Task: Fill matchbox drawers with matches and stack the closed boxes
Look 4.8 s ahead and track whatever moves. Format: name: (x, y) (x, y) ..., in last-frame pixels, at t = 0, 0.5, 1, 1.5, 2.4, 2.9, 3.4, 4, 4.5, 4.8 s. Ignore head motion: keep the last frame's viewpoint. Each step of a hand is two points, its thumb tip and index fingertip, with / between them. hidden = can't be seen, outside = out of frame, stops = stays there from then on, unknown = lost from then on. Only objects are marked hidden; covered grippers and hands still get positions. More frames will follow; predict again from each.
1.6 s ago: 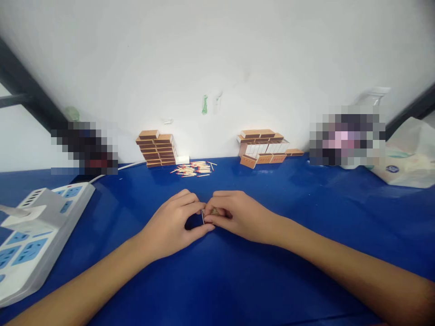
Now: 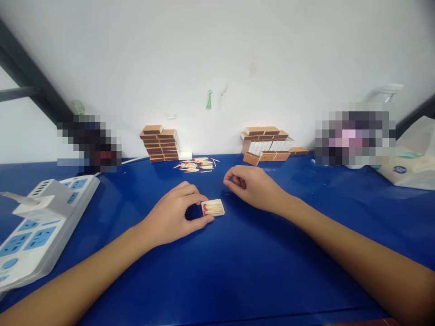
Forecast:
white matchbox drawer: (213, 208) (214, 208) (213, 205) (212, 204) (209, 200) (206, 195) stops
red-tipped match: (214, 163) (214, 163) (214, 163) (214, 163) (217, 163) (210, 173) (208, 196) hidden hidden hidden
left hand: (212, 217)/(213, 204) (214, 218)/(215, 204) (213, 215)/(214, 201) (211, 213)/(211, 200) (209, 208)/(207, 196) (206, 202)/(203, 193) (209, 207)/(205, 199) (207, 204)/(204, 194) stops
right hand: (229, 183)/(229, 184) (231, 180)/(230, 181) (231, 160)/(232, 163) (220, 160)/(224, 164) (220, 159)/(215, 158) (219, 172)/(221, 175) (209, 196)/(211, 198) (214, 160)/(201, 161) (211, 160)/(207, 163) (204, 174)/(207, 169)

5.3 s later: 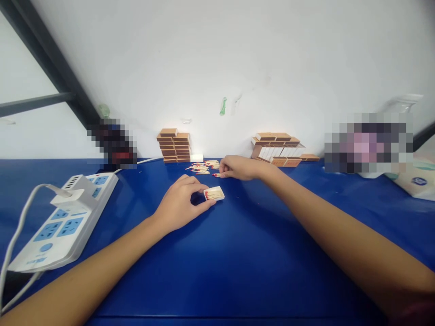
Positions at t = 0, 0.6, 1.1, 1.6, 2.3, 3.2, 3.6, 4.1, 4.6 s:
white matchbox drawer: (214, 194) (216, 195) (217, 196) (216, 199) (211, 194) (220, 204) stops
small bunch of red-tipped matches: (219, 175) (220, 174) (221, 175) (219, 175) (218, 175) (219, 202) (218, 204) (220, 204) hidden
left hand: (214, 200)/(211, 193) (216, 202)/(214, 193) (216, 202)/(214, 196) (216, 205)/(214, 197) (212, 200)/(208, 193) (221, 212)/(219, 202) stops
right hand: (220, 176)/(223, 177) (220, 177)/(223, 178) (220, 176)/(225, 176) (221, 174)/(222, 174) (221, 176)/(224, 175) (221, 202)/(227, 201) (225, 205)/(227, 205) (227, 206)/(237, 204) (230, 200)/(235, 202)

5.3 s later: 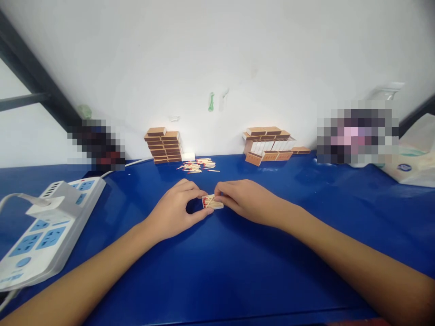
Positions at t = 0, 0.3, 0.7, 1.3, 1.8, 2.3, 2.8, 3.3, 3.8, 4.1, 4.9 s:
right hand: (217, 198)/(220, 203) (213, 203)/(215, 206) (213, 202)/(222, 204) (211, 204)/(216, 205) (210, 204)/(215, 205) (215, 197)/(217, 201) (217, 197)/(218, 202) (218, 197)/(217, 201) (213, 203)/(216, 204) (216, 194)/(219, 198) (222, 179)/(225, 180)

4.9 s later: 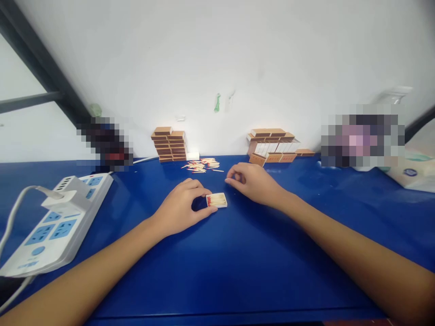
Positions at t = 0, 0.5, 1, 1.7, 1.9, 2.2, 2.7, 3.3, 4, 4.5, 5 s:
white matchbox drawer: (217, 200) (214, 198) (211, 193) (212, 196) (213, 197) (214, 198) (215, 200) (215, 199) (216, 200) (216, 199) (214, 196)
red-tipped match: (218, 171) (211, 169) (209, 183) (210, 192) (211, 193) (211, 194) hidden hidden hidden hidden hidden
small bunch of red-tipped matches: hidden hidden hidden hidden hidden hidden hidden (212, 162) (212, 163) (223, 179) (222, 185)
left hand: (217, 207)/(215, 197) (214, 206)/(212, 196) (210, 200)/(207, 193) (213, 203)/(211, 193) (213, 204)/(211, 194) (215, 207)/(212, 196) (216, 207)/(212, 198) (216, 208)/(212, 198) (215, 207)/(214, 197) stops
right hand: (227, 179)/(229, 179) (214, 170)/(217, 170) (213, 183)/(217, 187) (218, 193)/(221, 196) (217, 194)/(221, 198) (213, 196)/(215, 197) (211, 198)/(214, 201) (215, 197)/(216, 201) (212, 164)/(214, 165) (228, 177)/(231, 181) (230, 184)/(234, 187)

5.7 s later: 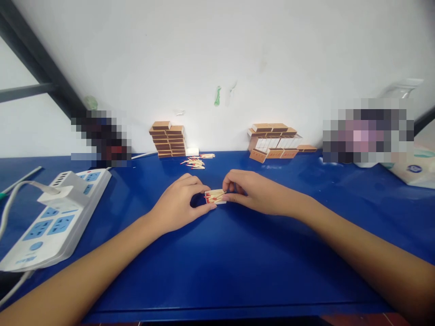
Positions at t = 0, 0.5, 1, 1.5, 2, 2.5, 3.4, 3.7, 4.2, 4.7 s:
left hand: (217, 206)/(215, 193) (216, 207)/(214, 196) (217, 207)/(214, 196) (217, 206)/(213, 195) (217, 207)/(215, 196) (218, 209)/(216, 198) (218, 210)/(217, 199) (218, 210)/(217, 198) (218, 210)/(216, 197) (218, 211)/(219, 185)
right hand: (226, 198)/(227, 194) (222, 198)/(225, 200) (223, 196)/(227, 199) (223, 200)/(227, 202) (221, 191)/(225, 193) (220, 196)/(215, 192) (222, 186)/(223, 187) (224, 192)/(227, 196) (222, 197)/(221, 199) (215, 199)/(211, 197)

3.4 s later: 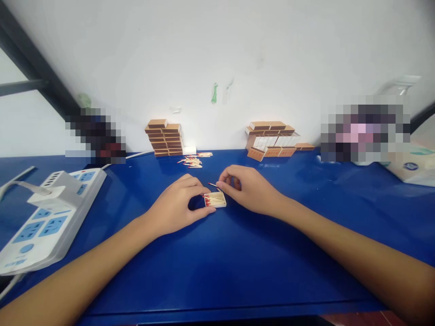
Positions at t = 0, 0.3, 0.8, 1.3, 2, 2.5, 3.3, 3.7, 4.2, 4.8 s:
red-tipped match: (214, 185) (216, 186) (214, 186) hidden hidden (214, 185) (213, 185) (215, 186) (218, 186) (215, 194)
left hand: (215, 209)/(214, 198) (215, 209)/(214, 197) (215, 209)/(213, 196) (215, 210)/(216, 184) (214, 211)/(216, 178) (213, 210)/(215, 179) (214, 209)/(215, 178) (214, 208)/(215, 180) (215, 209)/(214, 196) (215, 203)/(215, 192)
right hand: (219, 185)/(221, 186) (221, 191)/(224, 195) (219, 196)/(218, 198) (212, 198)/(208, 196) (213, 201)/(213, 202) (216, 196)/(218, 197) (218, 197)/(219, 199) (218, 190)/(221, 196) (221, 183)/(225, 186) (218, 193)/(220, 197)

